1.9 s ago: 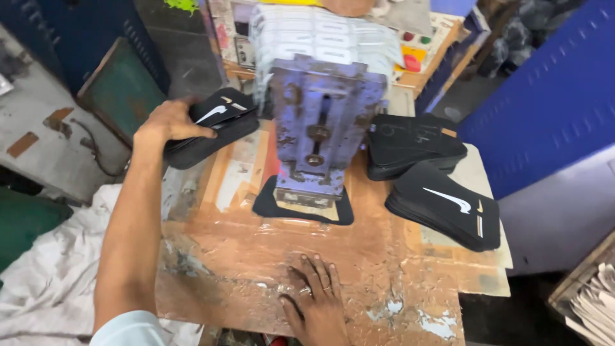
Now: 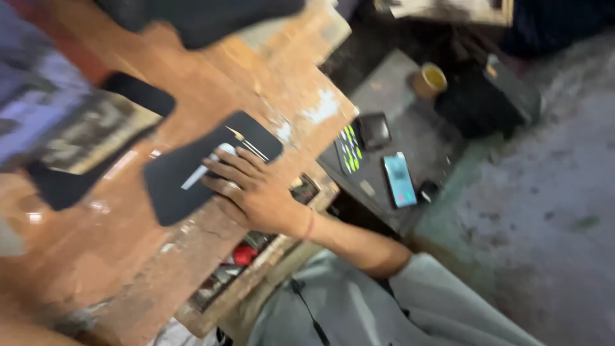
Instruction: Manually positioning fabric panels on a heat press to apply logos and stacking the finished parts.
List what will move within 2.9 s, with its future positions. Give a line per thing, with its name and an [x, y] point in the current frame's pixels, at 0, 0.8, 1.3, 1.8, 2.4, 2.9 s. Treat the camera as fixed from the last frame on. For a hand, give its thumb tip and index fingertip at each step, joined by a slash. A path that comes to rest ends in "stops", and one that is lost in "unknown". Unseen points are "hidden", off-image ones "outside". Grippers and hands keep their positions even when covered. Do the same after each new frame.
black fabric panel with white swoosh: [101, 142] [101, 142] [101, 142] outside outside outside
black fabric panel with white swoosh: [207, 167] [191, 175] [188, 185] [167, 217] [62, 163] [46, 172]
right hand: [220, 202]/[205, 180] [207, 208]/[192, 187] [197, 219]/[184, 201] [184, 292]/[154, 247] [93, 251]/[47, 208] [154, 269]/[108, 242]

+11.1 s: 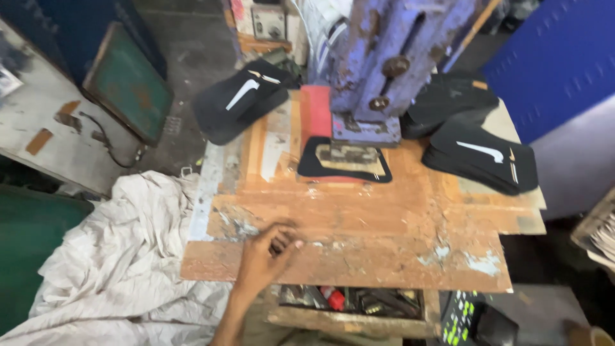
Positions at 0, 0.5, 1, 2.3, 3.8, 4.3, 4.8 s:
black fabric panel with white swoosh: [344, 161] [338, 172] [299, 122] [243, 95] [243, 99] [242, 98] [238, 103]
black fabric panel with white swoosh: [482, 153] [478, 158] [357, 239] [341, 173] stops
left hand: [301, 244]/[296, 230] [300, 157]/[298, 152] [267, 126]/[269, 117] [204, 110]/[200, 96] [248, 121]/[234, 109] [246, 115]/[228, 102] [306, 156]/[300, 140]
right hand: [465, 344]/[469, 325] [463, 184]/[499, 154] [349, 273]/[357, 242] [331, 270]/[335, 235] unknown

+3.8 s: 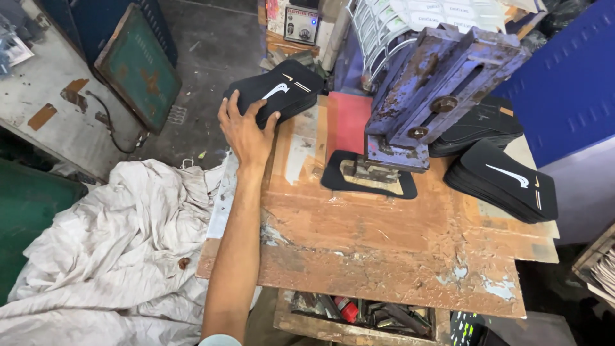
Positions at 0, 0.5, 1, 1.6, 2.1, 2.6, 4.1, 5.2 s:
black fabric panel with white swoosh: [369, 178] [369, 178] [369, 178] [373, 174] [365, 175] [300, 92] [265, 85] [265, 85]
black fabric panel with white swoosh: [507, 176] [507, 176] [507, 176] [493, 197] [413, 245] [411, 247] [396, 238] [363, 174]
left hand: [276, 115]/[263, 101] [276, 109]/[260, 94] [330, 158]/[326, 141] [331, 155]/[330, 148] [329, 155]/[323, 150] [256, 94]/[254, 84] [305, 133]/[310, 118] [305, 119]/[302, 117]

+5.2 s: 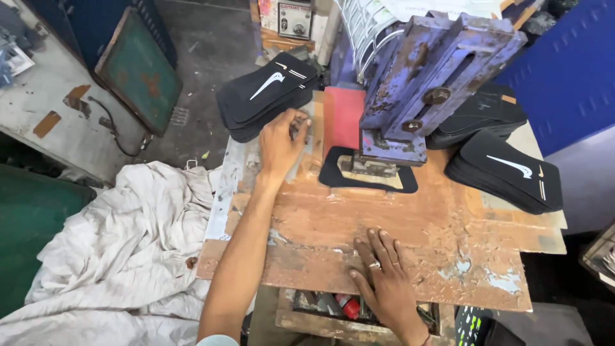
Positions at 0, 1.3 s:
black fabric panel with white swoosh: [510, 167] [418, 240]
right hand: [352, 272]/[357, 239] [415, 260]/[420, 241]

